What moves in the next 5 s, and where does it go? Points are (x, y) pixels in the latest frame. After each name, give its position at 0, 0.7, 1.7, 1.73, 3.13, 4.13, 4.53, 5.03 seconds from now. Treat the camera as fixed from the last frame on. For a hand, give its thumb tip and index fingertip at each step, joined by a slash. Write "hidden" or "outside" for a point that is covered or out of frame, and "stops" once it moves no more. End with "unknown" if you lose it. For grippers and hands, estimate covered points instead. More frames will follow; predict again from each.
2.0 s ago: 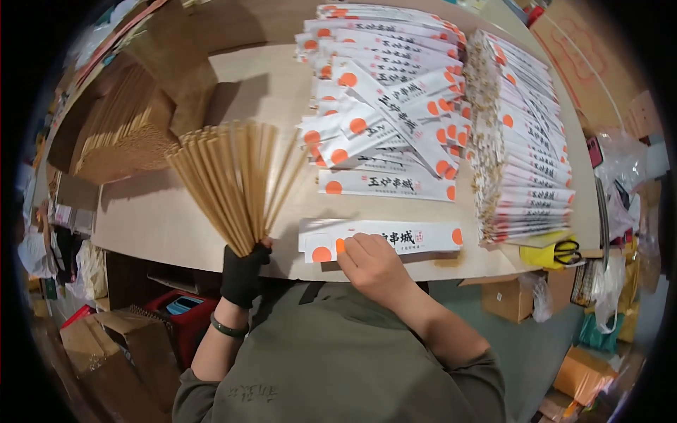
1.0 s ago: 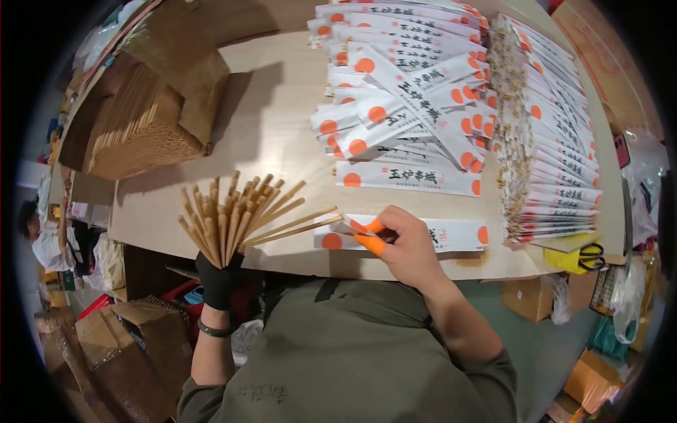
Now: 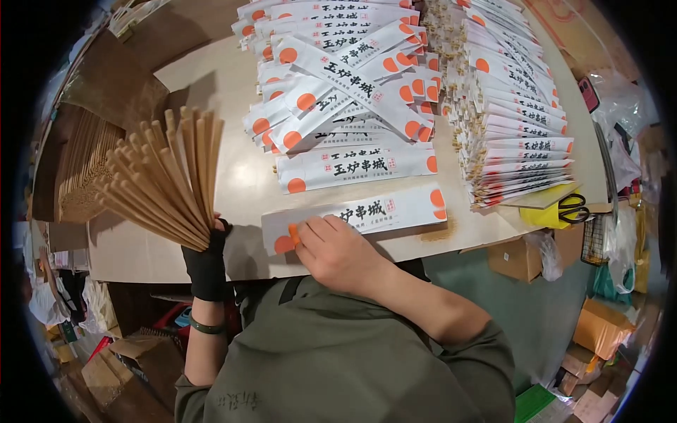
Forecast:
bundle of bamboo chopsticks: (175, 180) (166, 210) (173, 187) (171, 192) (142, 194) (171, 219) (122, 191) (162, 171)
white printed paper chopstick sleeve: (357, 215) (378, 216) (347, 149) (347, 149) hidden hidden hidden hidden
white printed paper chopstick sleeve: hidden hidden (357, 224) (357, 223) (352, 161) (352, 161) hidden hidden
white printed paper chopstick sleeve: hidden hidden hidden hidden (356, 216) (370, 211) (355, 147) (331, 144)
white printed paper chopstick sleeve: hidden hidden hidden hidden hidden hidden (329, 223) (349, 218)
left hand: (217, 224)/(211, 217) (200, 247)/(193, 245) (214, 229)/(213, 229) (212, 231)/(211, 230) (201, 224)/(205, 224) (195, 261)/(185, 254) (184, 217)/(192, 213) (211, 209)/(216, 211)
right hand: (311, 252)/(307, 239) (309, 229)/(318, 225) (312, 255)/(307, 241) (312, 257)/(307, 243) (300, 241)/(298, 225) (310, 230)/(316, 224) (316, 161)/(311, 153) (316, 242)/(298, 228)

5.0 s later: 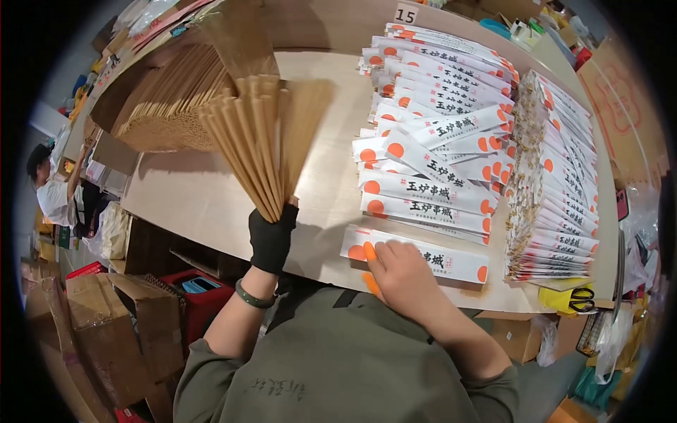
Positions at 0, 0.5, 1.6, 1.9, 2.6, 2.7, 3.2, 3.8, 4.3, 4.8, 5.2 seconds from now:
bundle of bamboo chopsticks: (262, 146) (263, 166) (271, 153) (266, 172) (281, 142) (278, 148) (269, 184) (268, 136) (257, 160) (239, 166) (292, 143)
white printed paper chopstick sleeve: (419, 256) (423, 254) (424, 216) hidden hidden hidden hidden hidden hidden hidden hidden
white printed paper chopstick sleeve: hidden hidden (423, 257) (446, 242) (428, 192) (428, 192) (428, 192) hidden hidden hidden hidden
white printed paper chopstick sleeve: hidden hidden hidden hidden (420, 255) (420, 257) (445, 244) (427, 193) (427, 193) (427, 193) hidden
white printed paper chopstick sleeve: hidden hidden hidden hidden hidden hidden hidden (419, 256) (428, 252) (441, 247) (423, 222)
left hand: (297, 201)/(297, 205) (286, 221)/(279, 219) (294, 209)/(291, 209) (282, 227)/(274, 220) (300, 199)/(298, 202) (296, 204)/(296, 208) (272, 226)/(267, 221) (303, 196)/(305, 196) (279, 219)/(279, 221) (259, 224)/(257, 223) (334, 208)/(343, 212)
right hand: (383, 267)/(375, 249) (385, 249)/(397, 251) (383, 262)/(386, 258) (406, 232)/(417, 234) (378, 268)/(375, 254) (378, 269)/(377, 259) (405, 233)/(415, 237) (376, 254)/(377, 236) (384, 257)/(392, 249) (406, 242)/(412, 240) (361, 235)/(365, 221)

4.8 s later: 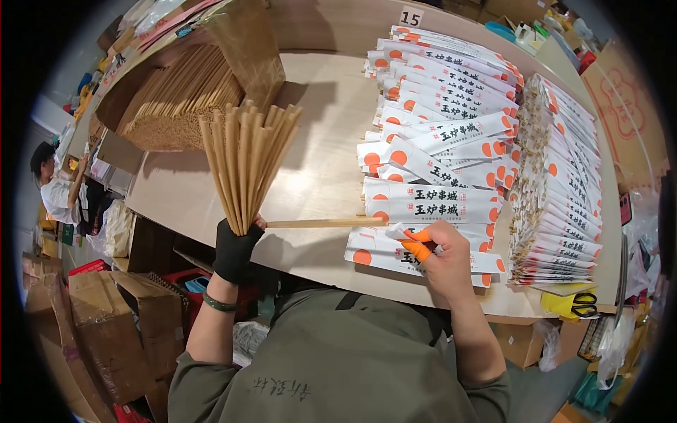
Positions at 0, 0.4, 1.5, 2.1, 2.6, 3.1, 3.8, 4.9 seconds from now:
bundle of bamboo chopsticks: (243, 167) (297, 144) (285, 176) (301, 124) (283, 151) (291, 167) (299, 147) (286, 171)
white printed paper chopstick sleeve: (444, 250) (427, 224) (437, 186) hidden hidden hidden hidden hidden
white printed paper chopstick sleeve: hidden hidden (458, 241) (442, 187) (442, 187) (442, 187) hidden hidden
white printed paper chopstick sleeve: hidden hidden hidden (426, 257) (425, 257) (438, 238) (441, 203) (441, 203)
white printed paper chopstick sleeve: hidden hidden hidden hidden hidden hidden (423, 254) (453, 241)
left hand: (263, 225)/(261, 223) (338, 209)/(347, 214) (290, 223)/(279, 214) (329, 195)/(332, 195) (301, 213)/(298, 214) (285, 220)/(281, 217) (304, 201)/(302, 203) (279, 233)/(276, 227)
right hand: (409, 244)/(416, 243) (365, 237)/(369, 222) (414, 232)/(423, 232) (390, 231)/(390, 217) (384, 264)/(389, 256) (409, 243)/(415, 238) (384, 269)/(386, 260) (414, 241)/(423, 238)

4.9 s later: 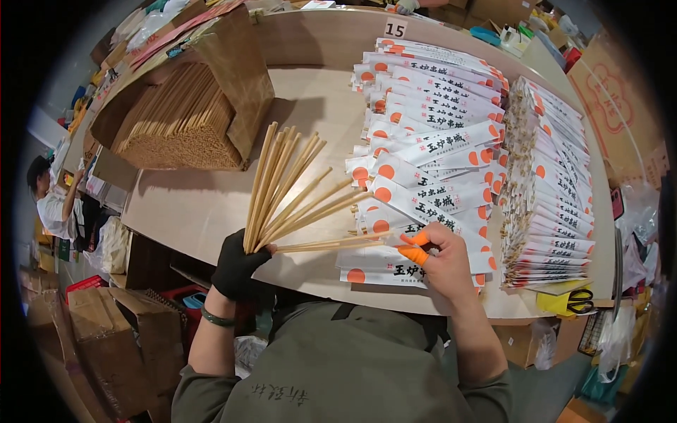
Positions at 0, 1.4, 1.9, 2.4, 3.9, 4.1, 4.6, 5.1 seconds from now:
bundle of bamboo chopsticks: (277, 188) (291, 203) (317, 154) (276, 170) (287, 178) (276, 178) (306, 166) (286, 165)
white printed paper chopstick sleeve: (442, 250) (429, 196) hidden hidden hidden hidden hidden hidden
white printed paper chopstick sleeve: (410, 272) (441, 256) (427, 192) (427, 192) (427, 192) (427, 192) (427, 192) hidden
white printed paper chopstick sleeve: hidden (405, 263) (414, 266) (417, 264) (424, 221) (424, 221) (424, 221) hidden
white printed paper chopstick sleeve: hidden hidden hidden hidden (422, 265) (438, 256) (421, 252) (422, 223)
left hand: (273, 249)/(270, 243) (279, 243)/(276, 239) (312, 214)/(314, 211) (282, 226)/(283, 225) (296, 234)/(290, 236) (283, 237)/(278, 237) (323, 232)/(333, 227) (293, 213)/(302, 212)
right hand: (405, 252)/(413, 248) (412, 252)/(418, 249) (378, 277)/(377, 257) (378, 280)/(381, 274) (381, 265)/(391, 264) (399, 250)/(409, 254) (365, 262)/(368, 247) (383, 277)/(382, 269)

